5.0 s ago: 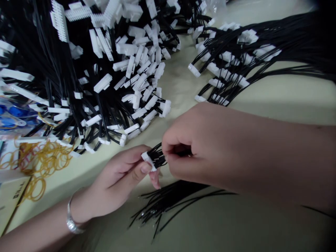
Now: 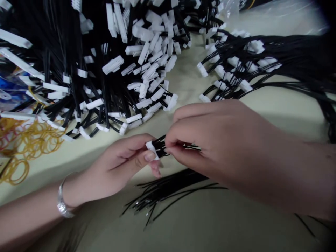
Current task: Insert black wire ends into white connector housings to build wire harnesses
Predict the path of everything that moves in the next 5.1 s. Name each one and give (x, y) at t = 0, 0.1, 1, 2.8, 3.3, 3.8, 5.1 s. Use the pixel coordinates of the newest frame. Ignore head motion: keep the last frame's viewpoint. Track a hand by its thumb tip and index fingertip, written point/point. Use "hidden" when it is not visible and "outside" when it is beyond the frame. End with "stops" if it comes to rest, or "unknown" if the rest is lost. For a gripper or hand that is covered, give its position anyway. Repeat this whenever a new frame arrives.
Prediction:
black wire harness with white connectors: (160, 147) (161, 147) (163, 143) (188, 138) (166, 131) (165, 148) (180, 118)
bundle of loose black wires: (178, 183) (178, 183) (178, 183) (178, 183) (178, 183) (178, 183) (188, 186)
few black wires with metal tips: hidden hidden (143, 218) hidden (171, 166) (170, 160) hidden
left hand: (157, 153)/(161, 164) (157, 153)/(161, 165) (153, 146)/(147, 165) (154, 151)/(147, 158) (156, 152)/(151, 157) (151, 161)/(155, 168) (143, 135)/(145, 147)

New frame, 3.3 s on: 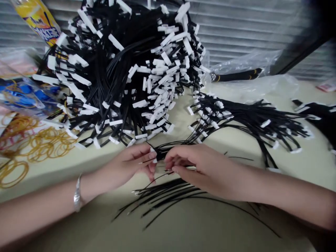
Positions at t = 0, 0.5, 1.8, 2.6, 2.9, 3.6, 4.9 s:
black wire harness with white connectors: (167, 148) (165, 159) (176, 140) (179, 143) (178, 143) (177, 143) (175, 143)
bundle of loose black wires: (178, 190) (178, 190) (178, 191) (178, 191) (177, 190) (175, 191) (189, 191)
left hand: (160, 161)/(154, 165) (155, 168)/(157, 174) (152, 149)/(150, 158) (152, 153)/(150, 160) stops
right hand: (177, 167)/(166, 171) (178, 171)/(178, 178) (189, 185)/(191, 187) (194, 191)/(193, 196) (191, 186)/(191, 191) (188, 189)/(189, 197) (179, 184)/(178, 190)

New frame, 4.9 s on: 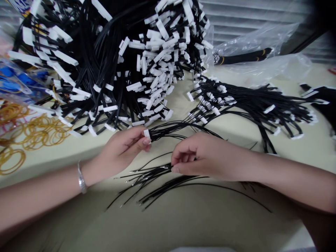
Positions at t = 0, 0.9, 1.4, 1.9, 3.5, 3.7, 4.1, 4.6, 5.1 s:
black wire harness with white connectors: (173, 128) (157, 141) (159, 145) (159, 145) (159, 147) stops
black wire with metal tip: (171, 168) (164, 144) (164, 147) (165, 145) (163, 146) (162, 145) (163, 146) (159, 147) (161, 149)
left hand: (151, 140)/(149, 147) (152, 148)/(155, 149) (151, 152)/(154, 154) (151, 153)/(155, 153) (152, 154)/(153, 160) stops
right hand: (176, 168)/(175, 174) (174, 147)/(180, 155) (175, 147)/(181, 154) (176, 145)/(180, 154) (169, 147)/(177, 152) (168, 146)/(176, 149) (166, 148)/(175, 152) stops

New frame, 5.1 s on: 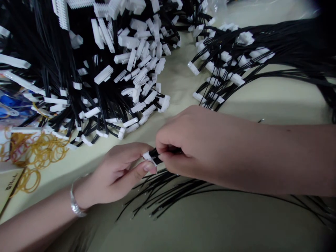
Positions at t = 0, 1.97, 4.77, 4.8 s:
black wire harness with white connectors: (154, 156) (169, 132) hidden hidden
bundle of loose black wires: (189, 187) (189, 187) (214, 158) (214, 158)
left hand: (152, 162)/(152, 170) (143, 147)/(148, 162) unknown

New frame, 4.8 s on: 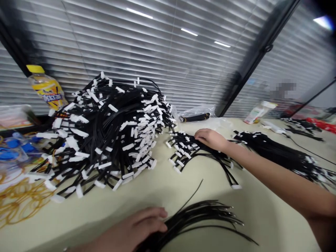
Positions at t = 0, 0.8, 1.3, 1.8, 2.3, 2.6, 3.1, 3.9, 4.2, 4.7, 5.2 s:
black wire harness with white connectors: (202, 141) (253, 103) (153, 188) (157, 185) (156, 186) (156, 186) (155, 186) (154, 188) (155, 187) (155, 188) (156, 183)
bundle of loose black wires: (186, 216) (186, 225) stops
few black wires with metal tips: hidden hidden hidden hidden hidden hidden hidden hidden outside outside (185, 209)
left hand: outside/(170, 228) (152, 219)/(158, 209) (141, 192)/(147, 197) (142, 189)/(142, 192) (143, 192)/(144, 193) (143, 191)/(145, 192) (144, 191)/(146, 192) (143, 192)/(145, 192) (143, 192)/(145, 192) (142, 192)/(144, 191) (145, 191)/(145, 190)
right hand: (195, 141)/(194, 140) (259, 93)/(255, 75) (161, 195)/(156, 197) (156, 227)/(150, 227) outside outside outside outside outside outside (156, 184)/(158, 184)

